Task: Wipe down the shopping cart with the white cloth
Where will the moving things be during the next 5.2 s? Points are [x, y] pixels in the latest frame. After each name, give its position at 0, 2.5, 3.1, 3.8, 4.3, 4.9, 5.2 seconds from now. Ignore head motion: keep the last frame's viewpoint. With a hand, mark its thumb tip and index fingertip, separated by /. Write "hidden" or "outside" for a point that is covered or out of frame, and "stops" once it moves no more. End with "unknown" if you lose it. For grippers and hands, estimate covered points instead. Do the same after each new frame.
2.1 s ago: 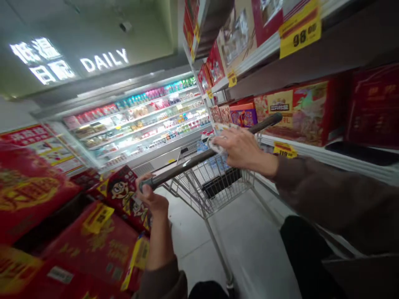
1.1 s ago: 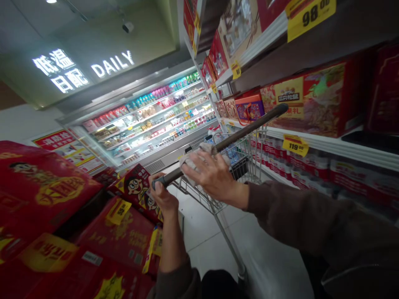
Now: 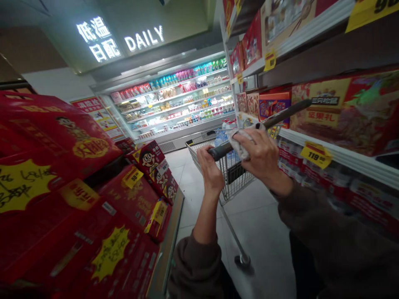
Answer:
metal wire shopping cart: [229, 166] [215, 163] [217, 166] [213, 171] [211, 170] [215, 170] [215, 170]
white cloth: [242, 145] [295, 129] [326, 132] [300, 139] [317, 131] [312, 141] [284, 159]
left hand: [205, 155]/[214, 150] [244, 188]/[255, 183] [233, 153]/[229, 158] [242, 156]/[237, 164] stops
right hand: [245, 151]/[232, 136] [292, 138]/[285, 126] [291, 129]/[289, 128] [282, 142]/[277, 138] [311, 128]/[301, 120] [305, 151]/[294, 140] [286, 171]/[274, 159]

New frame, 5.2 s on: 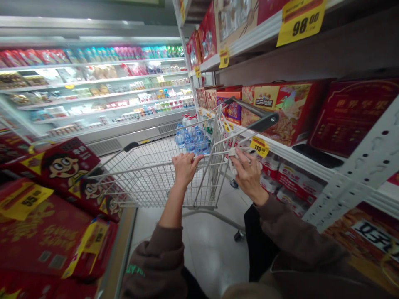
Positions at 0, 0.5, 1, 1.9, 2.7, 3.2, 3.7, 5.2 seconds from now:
white cloth: [238, 154] [247, 149] [249, 142] [239, 146] [246, 146] [242, 147] [247, 155] [245, 156]
left hand: [201, 155]/[194, 164] [201, 155]/[195, 164] [202, 156]/[196, 163] [212, 152]/[205, 158] [216, 152]/[208, 157] [215, 151]/[208, 157] [214, 150]/[208, 157] [196, 154]/[192, 162]
right hand: [240, 166]/[230, 156] [248, 156]/[240, 141] [246, 153]/[249, 131] [236, 158]/[232, 144] [245, 161]/[243, 146] [242, 163]/[238, 149] [247, 163]/[244, 152] [240, 164]/[238, 151]

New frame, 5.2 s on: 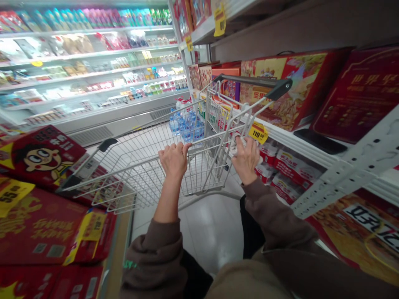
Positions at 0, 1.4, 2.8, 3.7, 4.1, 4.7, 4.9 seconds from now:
white cloth: [242, 144] [238, 146] [242, 141] [183, 153] [225, 135] [208, 143] [195, 152]
left hand: [187, 142]/[183, 151] [194, 143]/[190, 151] [221, 162]/[222, 153] [167, 161]/[165, 165] [172, 160]/[169, 163] [180, 157]/[178, 160] [177, 159]/[177, 157]
right hand: [236, 152]/[234, 138] [236, 151]/[232, 138] [241, 151]/[238, 137] [182, 160]/[175, 151] [227, 139]/[222, 129] [206, 147]/[204, 135] [189, 157]/[183, 147]

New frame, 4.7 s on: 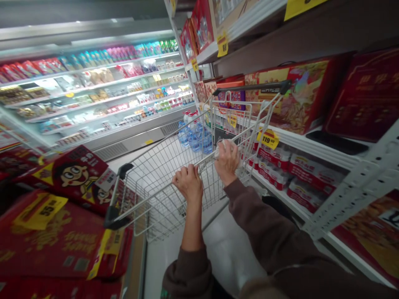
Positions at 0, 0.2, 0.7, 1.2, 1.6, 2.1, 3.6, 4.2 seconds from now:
metal wire shopping cart: [184, 174] [183, 174] [192, 177] [191, 175] [190, 175] [189, 177] [171, 192] [174, 184]
white cloth: [221, 151] [210, 161] [229, 148] [198, 173] [215, 159] [183, 184] [167, 196] [170, 186]
left hand: [197, 166]/[195, 169] [194, 168]/[193, 166] [187, 183]/[179, 172] [160, 195]/[158, 186] [142, 209]/[146, 213] [140, 211]/[144, 214] [81, 246]/[124, 216] [93, 229]/[124, 216]
right hand: [221, 155]/[217, 144] [205, 166]/[199, 156] [229, 153]/[225, 142] [200, 177]/[187, 170] [214, 167]/[208, 155] [178, 194]/[165, 187] [168, 202]/[157, 194] [170, 192]/[161, 186]

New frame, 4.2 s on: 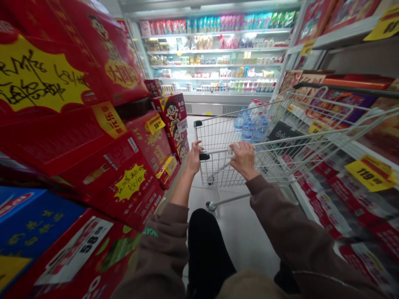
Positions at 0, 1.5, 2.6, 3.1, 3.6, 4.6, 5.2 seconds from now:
metal wire shopping cart: [249, 151] [254, 156] [256, 155] [257, 152] [265, 156] [261, 157] [271, 155]
white cloth: [237, 152] [223, 174] [230, 166] [236, 168] [241, 176] [262, 158] [277, 170]
left hand: [194, 146]/[203, 151] [211, 160]/[225, 160] [204, 158]/[224, 164] [200, 160]/[219, 164] [224, 147]/[234, 157] [232, 157]/[234, 160] [269, 148]/[267, 156]
right hand: [235, 157]/[231, 147] [217, 185]/[209, 178] [219, 181]/[213, 173] [227, 179]/[220, 172] [230, 178]/[225, 173] [250, 167]/[245, 162] [260, 173]/[256, 170]

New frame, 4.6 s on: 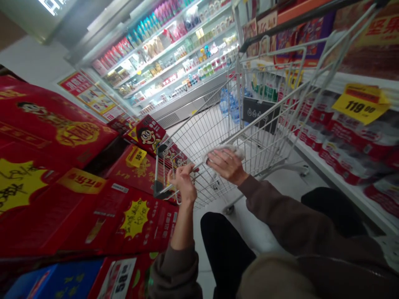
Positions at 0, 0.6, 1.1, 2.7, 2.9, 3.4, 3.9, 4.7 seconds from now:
metal wire shopping cart: [221, 154] [220, 154] [225, 147] [224, 149] [226, 145] [229, 141] [229, 136] [227, 134]
white cloth: [224, 154] [238, 162] [253, 135] [277, 116] [282, 121] [303, 101] [304, 112] [310, 103]
left hand: [183, 174]/[200, 167] [205, 154]/[224, 152] [210, 144]/[225, 146] [260, 101]/[261, 115] [263, 97]/[263, 112] [291, 76]/[289, 101] [302, 74]/[293, 98] [291, 107]/[290, 98]
right hand: [216, 168]/[208, 166] [223, 172]/[217, 172] [241, 152]/[232, 149] [260, 132]/[250, 130] [266, 132]/[257, 130] [289, 120]/[276, 115] [303, 123]/[291, 113] [313, 115]/[305, 98]

